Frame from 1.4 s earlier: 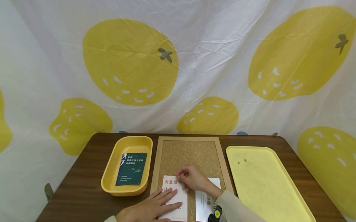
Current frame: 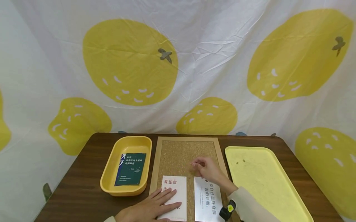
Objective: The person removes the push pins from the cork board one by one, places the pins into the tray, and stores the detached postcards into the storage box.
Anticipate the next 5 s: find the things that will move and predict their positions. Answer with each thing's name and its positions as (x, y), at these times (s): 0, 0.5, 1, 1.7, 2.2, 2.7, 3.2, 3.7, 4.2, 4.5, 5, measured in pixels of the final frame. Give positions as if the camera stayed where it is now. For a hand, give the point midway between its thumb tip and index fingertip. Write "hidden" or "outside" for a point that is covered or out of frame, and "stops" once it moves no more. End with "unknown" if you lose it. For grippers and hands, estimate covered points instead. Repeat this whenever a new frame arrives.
silver push pin: (194, 164) (203, 158) (215, 154) (229, 155) (238, 158) (242, 162) hidden hidden hidden hidden hidden
right hand: (194, 162) (203, 158) (214, 154) (229, 154) (236, 156) (240, 158) (240, 161) (239, 161) (238, 162) (239, 161) (237, 157)

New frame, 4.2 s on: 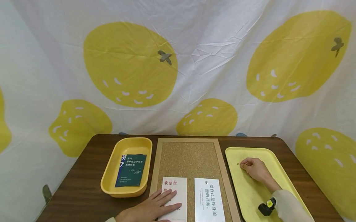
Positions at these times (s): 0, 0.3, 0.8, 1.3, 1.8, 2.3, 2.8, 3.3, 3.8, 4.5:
right hand: (239, 163) (239, 162) (237, 158) (224, 156) (213, 161) (204, 167) (196, 172) (191, 175) (188, 174) (187, 175)

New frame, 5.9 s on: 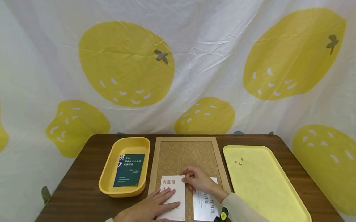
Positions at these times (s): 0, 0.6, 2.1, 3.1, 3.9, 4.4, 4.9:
right hand: (183, 174) (180, 181) stops

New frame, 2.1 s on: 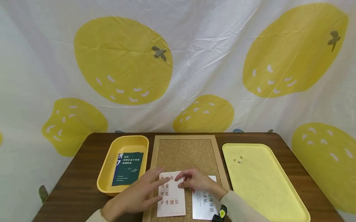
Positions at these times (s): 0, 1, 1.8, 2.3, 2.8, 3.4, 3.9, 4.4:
left hand: (169, 184) (139, 162) (121, 157) (119, 156) stops

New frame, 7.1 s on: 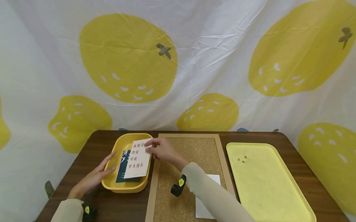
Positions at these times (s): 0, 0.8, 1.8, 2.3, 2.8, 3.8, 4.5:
pale pink postcard with red characters: (139, 158) (133, 160) (132, 163) (132, 163) (133, 165) stops
right hand: (149, 147) (143, 148) (141, 151) stops

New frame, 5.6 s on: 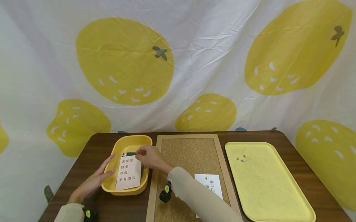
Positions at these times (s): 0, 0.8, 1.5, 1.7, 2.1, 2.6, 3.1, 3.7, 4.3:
right hand: (141, 153) (154, 151) (165, 154) (169, 155) (180, 155) (190, 157) (203, 161) (207, 172) (207, 173)

